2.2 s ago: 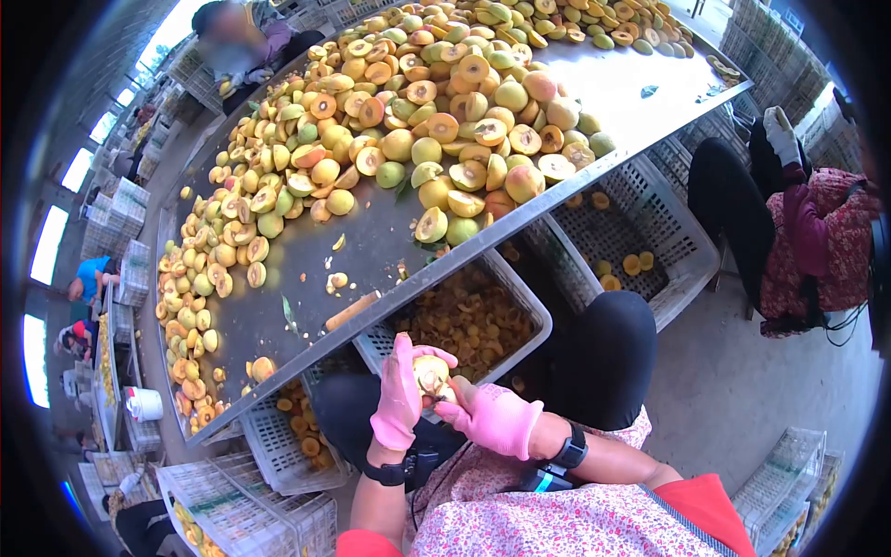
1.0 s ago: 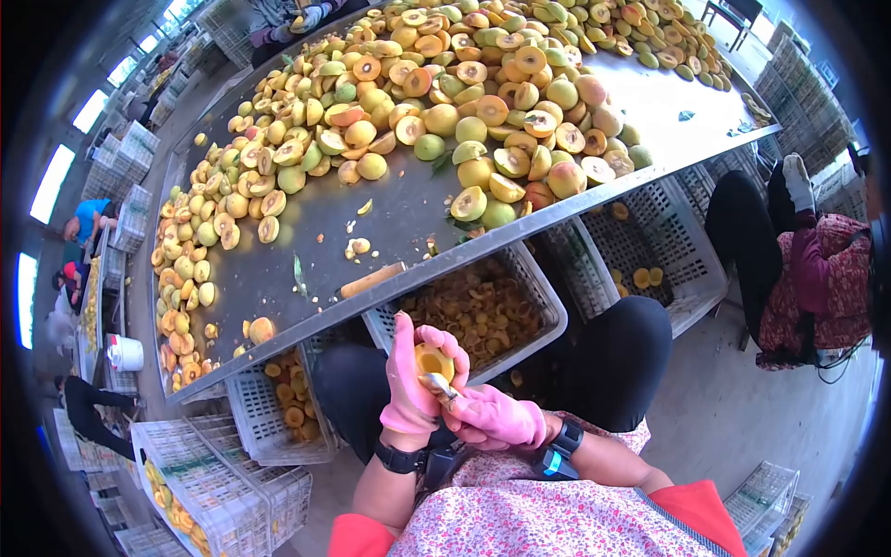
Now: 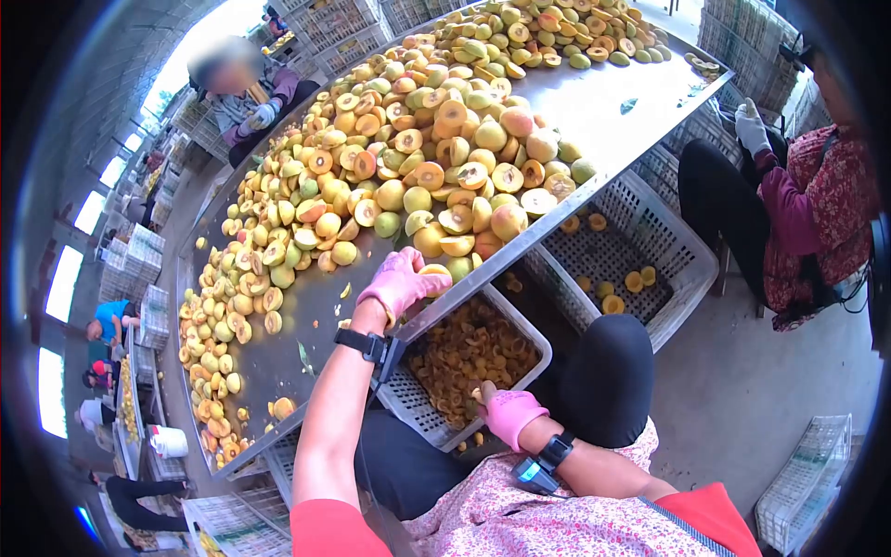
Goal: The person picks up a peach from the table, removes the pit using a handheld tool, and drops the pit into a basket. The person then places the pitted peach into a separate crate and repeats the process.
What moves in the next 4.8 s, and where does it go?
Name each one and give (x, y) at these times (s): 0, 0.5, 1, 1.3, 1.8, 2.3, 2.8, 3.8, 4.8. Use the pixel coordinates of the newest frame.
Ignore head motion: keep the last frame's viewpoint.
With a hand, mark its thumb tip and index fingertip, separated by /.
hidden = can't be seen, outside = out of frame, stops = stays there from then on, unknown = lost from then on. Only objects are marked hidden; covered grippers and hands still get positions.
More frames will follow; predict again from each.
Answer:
peach pitting tool: (482, 395) (452, 392) (445, 414) (443, 416) (445, 412) (438, 425) (428, 439) (476, 393) (456, 383)
yellow peach half: (434, 278) (417, 375) (425, 400) (422, 403) (423, 401) (418, 411) (411, 421) hidden hidden
yellow peach half: (429, 241) (429, 241) (429, 241) (429, 241) (429, 241) (429, 241) (429, 241) (429, 241) (407, 354)
left hand: (443, 284)/(426, 271) (380, 352)/(424, 347) (391, 400)/(421, 376) (389, 410)/(420, 378) (382, 411)/(416, 372) (384, 413)/(411, 386) (369, 389)/(423, 408) (298, 412)/(288, 402) (373, 331)/(418, 322)
right hand: (481, 407)/(492, 397) (449, 413)/(459, 393) (439, 433)/(452, 408) (436, 436)/(448, 415) (436, 429)/(443, 409) (428, 442)/(441, 426) (418, 455)/(428, 445) (480, 410)/(489, 391) (451, 403)/(463, 393)

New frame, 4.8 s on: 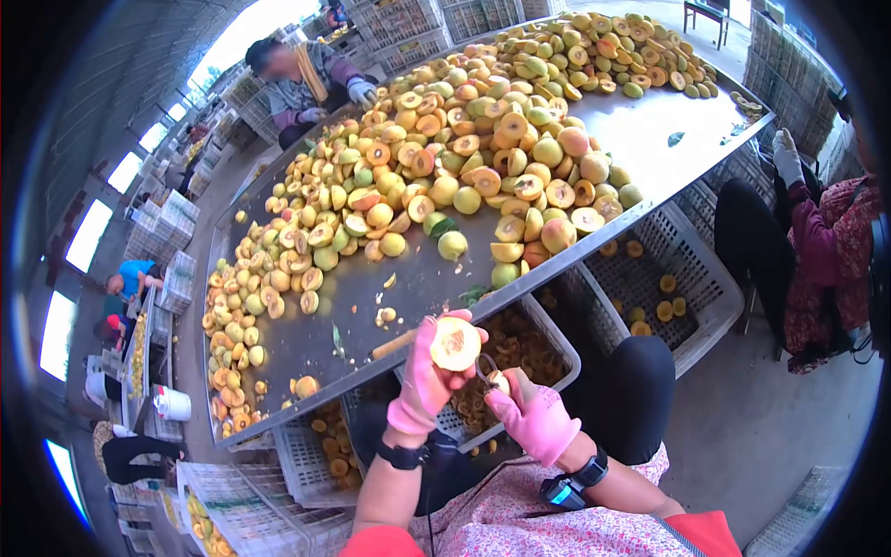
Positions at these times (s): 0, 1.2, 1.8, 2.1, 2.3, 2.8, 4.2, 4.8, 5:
peach pitting tool: (496, 379) (469, 421) (475, 418) (476, 418) (479, 418) (515, 408) (510, 418) stops
yellow peach half: (454, 344) (455, 404) (467, 401) (470, 398) (471, 394) (337, 412) hidden hidden hidden
left hand: (426, 317)/(467, 316) (439, 391)/(466, 381) (450, 386)/(474, 382) (450, 377)/(480, 380) (440, 379)/(476, 372) (307, 401)/(333, 391) (418, 143)/(410, 146) (352, 232)/(341, 213) (309, 271)/(296, 276)
right hand: (489, 397)/(499, 389) (465, 428)/(475, 452) (482, 420)/(486, 451) (480, 422)/(485, 451) (488, 417)/(492, 453) (511, 418)/(524, 403) (498, 424)/(510, 421) stops

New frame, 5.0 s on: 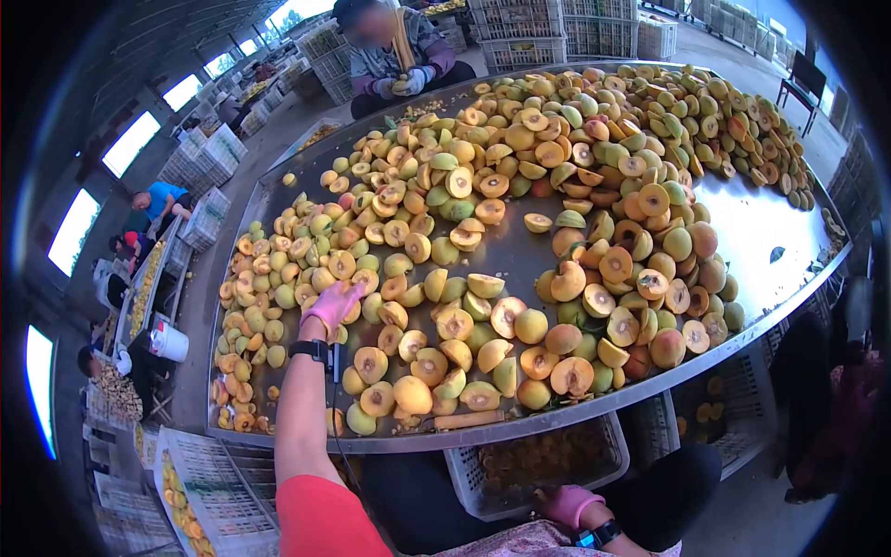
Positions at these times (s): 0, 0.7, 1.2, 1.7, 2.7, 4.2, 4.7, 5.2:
peach pitting tool: (543, 494) (544, 491) (527, 531) (542, 520) (545, 544) (514, 528) (521, 537) (534, 546)
yellow peach half: (412, 395) (406, 422) outside (559, 551) outside outside outside outside
left hand: (365, 290)/(346, 286) (431, 407)/(401, 368) (468, 495)/(524, 492) (507, 500)/(536, 481) (521, 520)/(565, 501) (495, 509)/(515, 493) (506, 519)/(526, 505) (524, 529)/(540, 510)
right hand: (534, 499)/(542, 496) (538, 505)/(549, 488) (521, 551)/(535, 530) (531, 537)/(549, 505) (557, 547)/outside (508, 546)/(523, 530) (517, 552)/(519, 533) (544, 551)/outside

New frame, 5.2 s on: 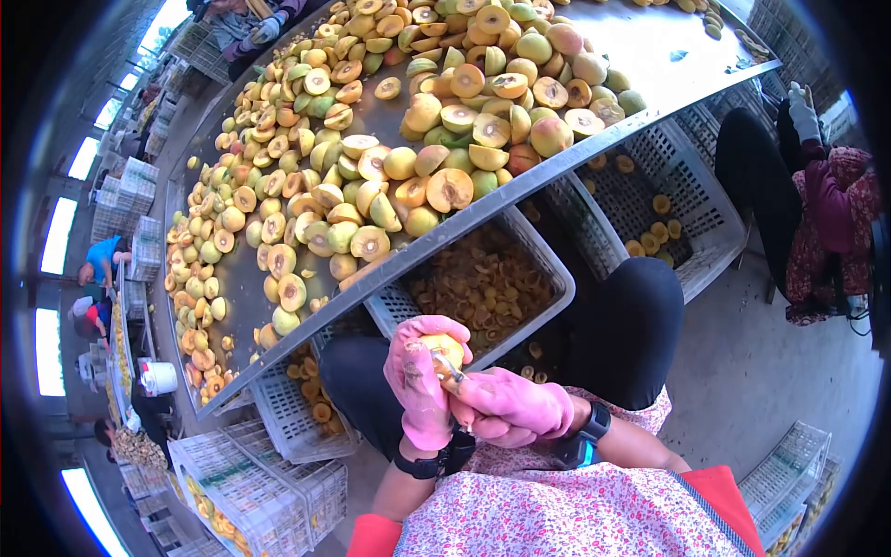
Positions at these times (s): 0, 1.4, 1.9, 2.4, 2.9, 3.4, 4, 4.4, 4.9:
peach pitting tool: (451, 379) (449, 349) (440, 364) (443, 378) (446, 376) (446, 380) (464, 360) (493, 344) (466, 350)
peach half with leaf: (285, 322) (258, 316) (407, 350) (417, 358) (427, 356) (427, 357) (427, 331) hidden hidden
left hand: (407, 344)/(441, 330) (265, 324)/(270, 306) (352, 335)/(405, 309) (374, 354)/(413, 327) (380, 350)/(425, 328) (380, 339)/(425, 329) (365, 319)/(421, 298) (266, 383)/(259, 375) (308, 289)/(300, 292)
right hand: (465, 383)/(474, 418) (447, 371)/(453, 352) (435, 388)/(452, 367) (438, 400)/(442, 374) (443, 396)/(448, 366) (441, 396)/(445, 382) (489, 374)/(483, 404) (491, 360)/(503, 334) (465, 366)/(473, 350)

